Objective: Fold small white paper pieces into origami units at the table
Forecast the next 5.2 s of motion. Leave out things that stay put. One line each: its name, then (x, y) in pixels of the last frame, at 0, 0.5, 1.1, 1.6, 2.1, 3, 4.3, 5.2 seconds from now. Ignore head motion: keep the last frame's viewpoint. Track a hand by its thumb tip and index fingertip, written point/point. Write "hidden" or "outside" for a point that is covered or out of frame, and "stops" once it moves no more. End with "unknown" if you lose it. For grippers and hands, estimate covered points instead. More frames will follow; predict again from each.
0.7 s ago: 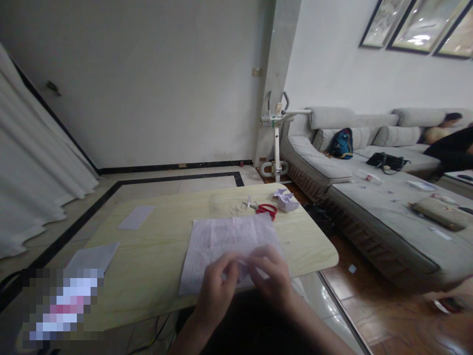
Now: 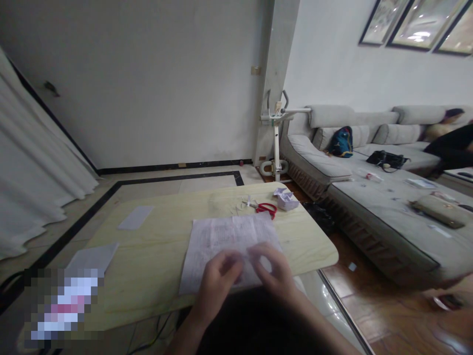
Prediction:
small folded white paper piece: (246, 259) (244, 266) (240, 265) (238, 266) (241, 263) (239, 268) (244, 270) (247, 280)
left hand: (242, 260)/(242, 258) (240, 263)/(239, 273) (238, 264)/(236, 278) (236, 262)/(235, 275) (238, 260)/(235, 275) (234, 258)/(230, 276) (243, 264)/(235, 282) (241, 273)/(240, 273)
right hand: (254, 260)/(247, 255) (250, 263)/(246, 259) (246, 264)/(244, 264) (246, 265)/(246, 267) (248, 269)/(242, 262) (241, 271)/(249, 281) (247, 258)/(253, 273) (246, 268)/(257, 281)

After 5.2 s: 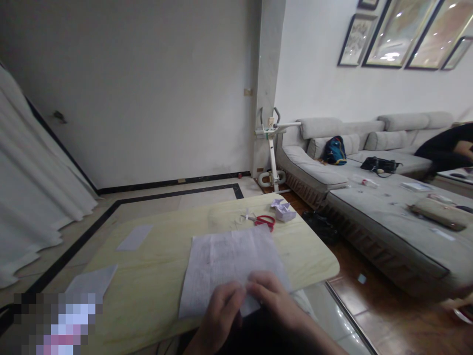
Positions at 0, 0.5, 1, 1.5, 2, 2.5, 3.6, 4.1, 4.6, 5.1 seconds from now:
small folded white paper piece: (248, 298) (242, 293) (243, 291) (242, 296) (242, 303) (243, 292) (240, 281) (238, 276) stops
left hand: (242, 290)/(242, 291) (236, 282)/(233, 281) (240, 279)/(236, 288) (239, 281)/(236, 300) (238, 285)/(235, 301) (240, 286)/(234, 284) (233, 278)/(230, 277) (236, 283)/(233, 277) (236, 284)/(239, 282) (237, 281)/(233, 271)
right hand: (246, 284)/(258, 298) (244, 282)/(252, 296) (246, 283)/(258, 299) (242, 290)/(254, 304) (243, 292)/(257, 305) (244, 282)/(256, 297) (248, 295)/(240, 273) (247, 293)/(239, 280) (245, 285)/(239, 281) (248, 277)/(245, 281)

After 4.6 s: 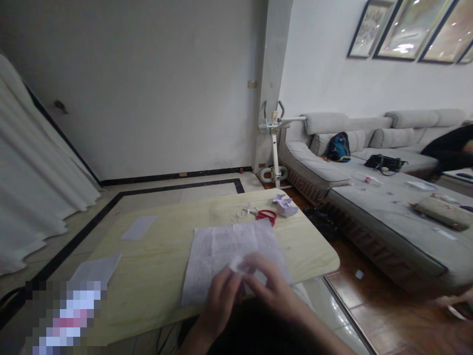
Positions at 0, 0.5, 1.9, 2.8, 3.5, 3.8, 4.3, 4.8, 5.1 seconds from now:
small folded white paper piece: (239, 267) (241, 268) (243, 274) (241, 280) (244, 283) (242, 283) (244, 280) (243, 273) (243, 271)
left hand: (237, 275)/(240, 274) (238, 273)/(234, 263) (237, 273)/(238, 273) (235, 273)/(237, 279) (233, 281)/(235, 285) (234, 280)/(235, 289) (236, 281)/(236, 279) (234, 268)/(233, 269) (234, 269)/(236, 267)
right hand: (246, 276)/(240, 272) (249, 269)/(246, 273) (250, 272)/(253, 276) (250, 275)/(251, 277) (250, 275)/(254, 280) (249, 275)/(253, 280) (252, 273)/(254, 277) (249, 270)/(252, 270) (246, 267)/(248, 273)

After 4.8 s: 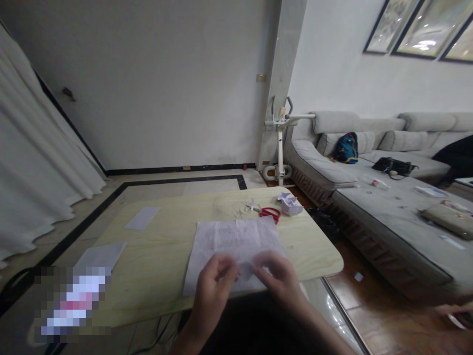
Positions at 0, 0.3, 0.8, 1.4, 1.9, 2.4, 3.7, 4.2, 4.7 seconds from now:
small folded white paper piece: (246, 269) (246, 267) (247, 270) (244, 268) (245, 268) (246, 272) (236, 267) stops
left hand: (236, 263)/(236, 264) (237, 264)/(238, 262) (241, 264)/(245, 276) (241, 263)/(243, 278) (239, 262)/(242, 282) (241, 263)/(242, 276) (232, 259)/(234, 266) stops
right hand: (252, 266)/(255, 266) (249, 263)/(251, 269) (250, 262)/(252, 272) (248, 267)/(250, 274) (249, 267)/(251, 279) (249, 267)/(251, 280) unknown

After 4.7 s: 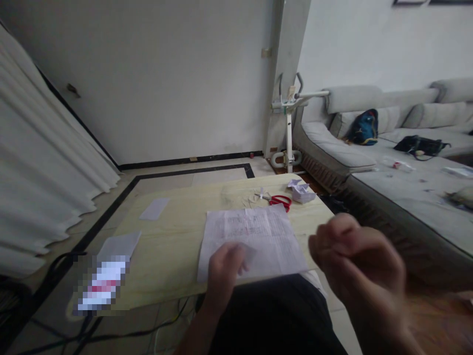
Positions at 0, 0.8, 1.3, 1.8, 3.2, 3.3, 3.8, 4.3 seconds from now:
small folded white paper piece: (249, 255) (252, 253) (247, 254) (248, 254) (253, 267) stops
left hand: (243, 247)/(245, 254) (246, 245)/(247, 253) (242, 246)/(243, 252) (242, 245)/(245, 251) (244, 257)/(243, 275) (244, 257)/(242, 275) (245, 261)/(242, 276) (243, 260)/(245, 270)
right hand: (332, 264)/(336, 266) (262, 251)/(261, 259) unknown

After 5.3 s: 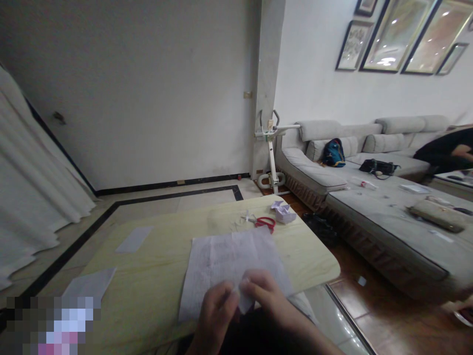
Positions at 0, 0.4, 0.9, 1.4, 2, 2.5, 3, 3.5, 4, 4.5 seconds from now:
small folded white paper piece: (245, 298) (245, 302) (240, 291) (236, 283) (237, 279) (238, 278) (241, 276) stops
left hand: (235, 291)/(235, 304) (236, 292)/(234, 313) (231, 284)/(232, 298) (227, 276)/(230, 281) (227, 282)/(237, 267) (232, 286)/(238, 268) (237, 285)/(240, 269) (237, 288)/(243, 268) (236, 285)/(244, 275) (236, 284)/(241, 276)
right hand: (240, 282)/(251, 297) (243, 283)/(249, 302) (242, 279)/(251, 300) (236, 285)/(244, 292) (239, 277)/(243, 288) (238, 281)/(245, 285) (243, 273)/(249, 284) (241, 275)/(244, 286) (245, 278)/(248, 287) (246, 278)/(244, 277)

